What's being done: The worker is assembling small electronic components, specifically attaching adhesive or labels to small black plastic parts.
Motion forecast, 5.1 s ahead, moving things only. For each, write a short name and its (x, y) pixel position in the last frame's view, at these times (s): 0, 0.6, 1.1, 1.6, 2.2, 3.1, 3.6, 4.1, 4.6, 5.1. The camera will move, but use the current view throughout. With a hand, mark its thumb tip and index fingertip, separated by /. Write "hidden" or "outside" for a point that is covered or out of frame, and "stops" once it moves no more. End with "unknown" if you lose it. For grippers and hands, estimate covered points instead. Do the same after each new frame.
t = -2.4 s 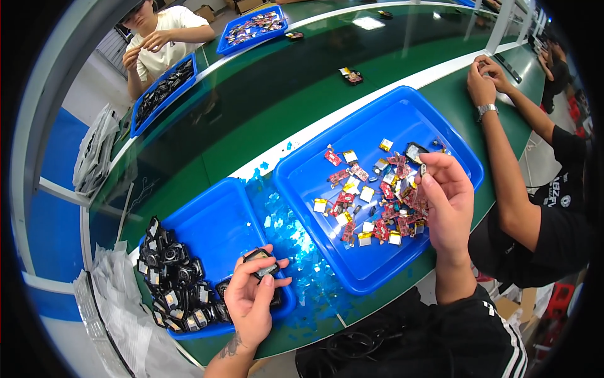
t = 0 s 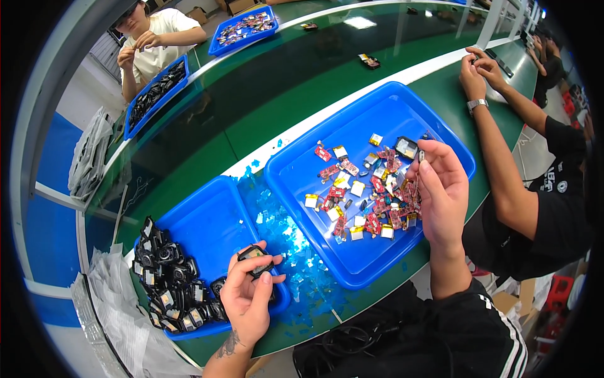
black smartwatch case: (255, 260) (255, 260) (254, 259) (254, 261) (265, 261) (263, 261) (264, 253) (279, 249) (262, 259) (256, 262)
left hand: (267, 273)/(267, 256) (268, 273)/(267, 257) (267, 273)/(268, 256) (267, 274)/(266, 258) (281, 273)/(282, 257) (280, 273)/(282, 256) (282, 267)/(282, 249) (294, 261)/(293, 243) (277, 272)/(280, 255) (271, 273)/(270, 256)

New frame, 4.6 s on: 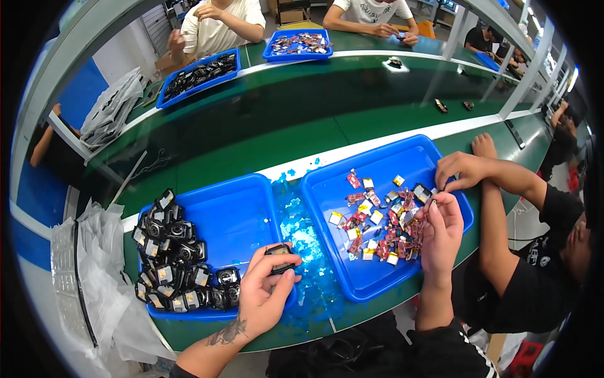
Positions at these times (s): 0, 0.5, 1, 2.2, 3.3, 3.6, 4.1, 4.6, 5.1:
black smartwatch case: (279, 258) (273, 259) hidden (274, 258) (280, 259) (280, 258) (283, 259) (264, 258) (276, 261)
bunch of red circuit boards with batteries: (354, 180) (354, 180) (354, 180) (354, 180) (352, 181) (353, 175) (383, 148) (389, 134) (386, 184)
right hand: (433, 206)/(434, 196) (398, 220)/(398, 211) (384, 230)/(385, 220) (434, 195)/(418, 200) (370, 184)/(380, 181) (369, 184)/(379, 182) (403, 160)/(409, 165) (410, 127)/(402, 137) (385, 210)/(394, 204)

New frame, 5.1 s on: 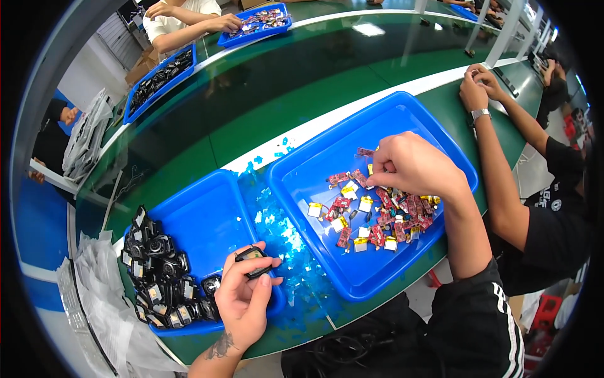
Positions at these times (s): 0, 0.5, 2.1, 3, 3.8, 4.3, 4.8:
bunch of red circuit boards with batteries: (366, 153) (360, 150) (403, 113) (396, 108) (399, 111) (387, 169) (387, 157)
right hand: (372, 183)/(382, 174) (375, 161)/(370, 147) (416, 86)/(410, 95) (427, 81)/(383, 88) (423, 76)/(395, 95) (375, 181)/(366, 170) (375, 162)/(372, 160)

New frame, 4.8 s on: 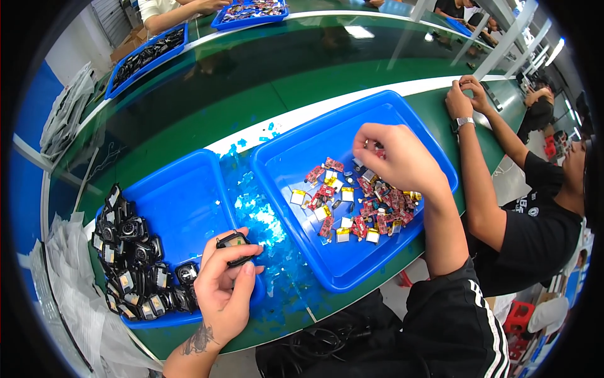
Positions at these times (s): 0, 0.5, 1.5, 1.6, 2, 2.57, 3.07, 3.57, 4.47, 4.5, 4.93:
black smartwatch case: (235, 249) (234, 247) (237, 247) (236, 248) (236, 247) (240, 245) (253, 263) (249, 261) (251, 259) (251, 259) (265, 262)
bunch of red circuit boards with batteries: (376, 151) (366, 170) (412, 128) (416, 127) (364, 192) hidden hidden hidden hidden hidden (324, 257)
red circuit board with battery and speaker: hidden hidden hidden hidden hidden (306, 263) (285, 285) (283, 290) (286, 287) (286, 288) (301, 284)
left hand: (250, 265)/(253, 246) (249, 265)/(254, 245) (252, 264)/(256, 246) (252, 264)/(256, 246) (251, 264)/(254, 245) (265, 271)/(266, 243) (286, 287)/(285, 282) (270, 282)/(272, 276) (274, 276)/(277, 271) (274, 277)/(277, 271) (293, 285)/(292, 273)
right hand: (363, 155)/(360, 153) (358, 177)/(357, 169) (380, 120)/(376, 115) (389, 112)/(388, 115) (351, 202)/(349, 193) (350, 239)/(328, 232) (391, 180)/(381, 168) (363, 202)/(360, 197) (351, 211)/(330, 198) (350, 202)/(329, 189) (294, 282)/(295, 272)

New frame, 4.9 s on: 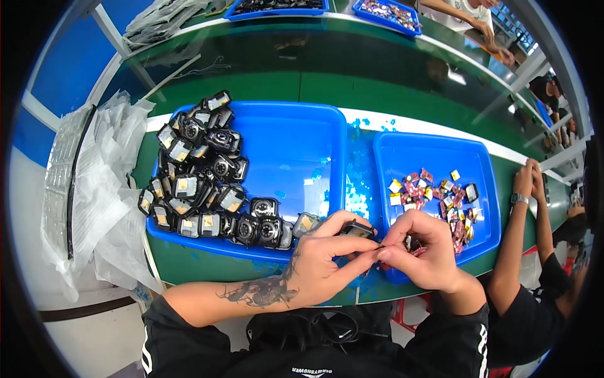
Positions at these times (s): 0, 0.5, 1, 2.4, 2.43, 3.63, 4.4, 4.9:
black smartwatch case: (358, 231) (343, 219) (311, 183) (310, 199) (308, 199) (304, 197) (308, 197) hidden
bunch of red circuit boards with batteries: (413, 246) (408, 241) (483, 93) hidden hidden hidden hidden hidden
red circuit board with battery and speaker: (381, 262) (373, 248) (483, 102) hidden hidden hidden hidden hidden
red circuit board with yellow-taped battery: hidden hidden hidden (472, 217) (472, 217) (466, 232) (485, 209) (481, 212)
left hand: (373, 261)/(378, 250) (363, 239)/(364, 227) (333, 189)/(337, 172) (323, 213)/(333, 205) (319, 213)/(329, 205) (309, 210)/(318, 201) (313, 213)/(322, 202) unknown
right hand: (377, 258)/(383, 249) (370, 226)/(371, 221) (492, 35)/(484, 55) (487, 220)/(487, 215) (484, 223)/(484, 217) (465, 246)/(467, 231) (495, 220)/(497, 210) (483, 227)/(487, 218)

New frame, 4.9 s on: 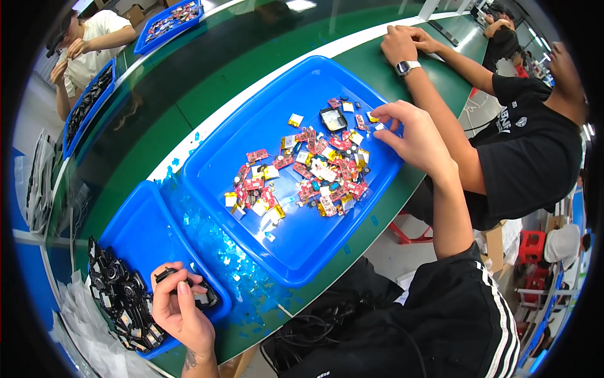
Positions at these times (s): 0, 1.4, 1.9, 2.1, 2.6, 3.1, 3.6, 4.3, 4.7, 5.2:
black smartwatch case: hidden (171, 277) (189, 259) (191, 256) (190, 264) (189, 270) stops
red circuit board with yellow-taped battery: (364, 121) (354, 108) hidden hidden hidden hidden hidden hidden hidden hidden
red circuit board with yellow-taped battery: hidden hidden hidden hidden hidden (257, 164) (260, 135) (217, 160) (236, 167) (236, 167)
red circuit board with yellow-taped battery: hidden hidden hidden hidden hidden hidden hidden hidden (277, 164) (280, 205)
right hand: (381, 132)/(379, 120) (358, 90)/(352, 85) unknown

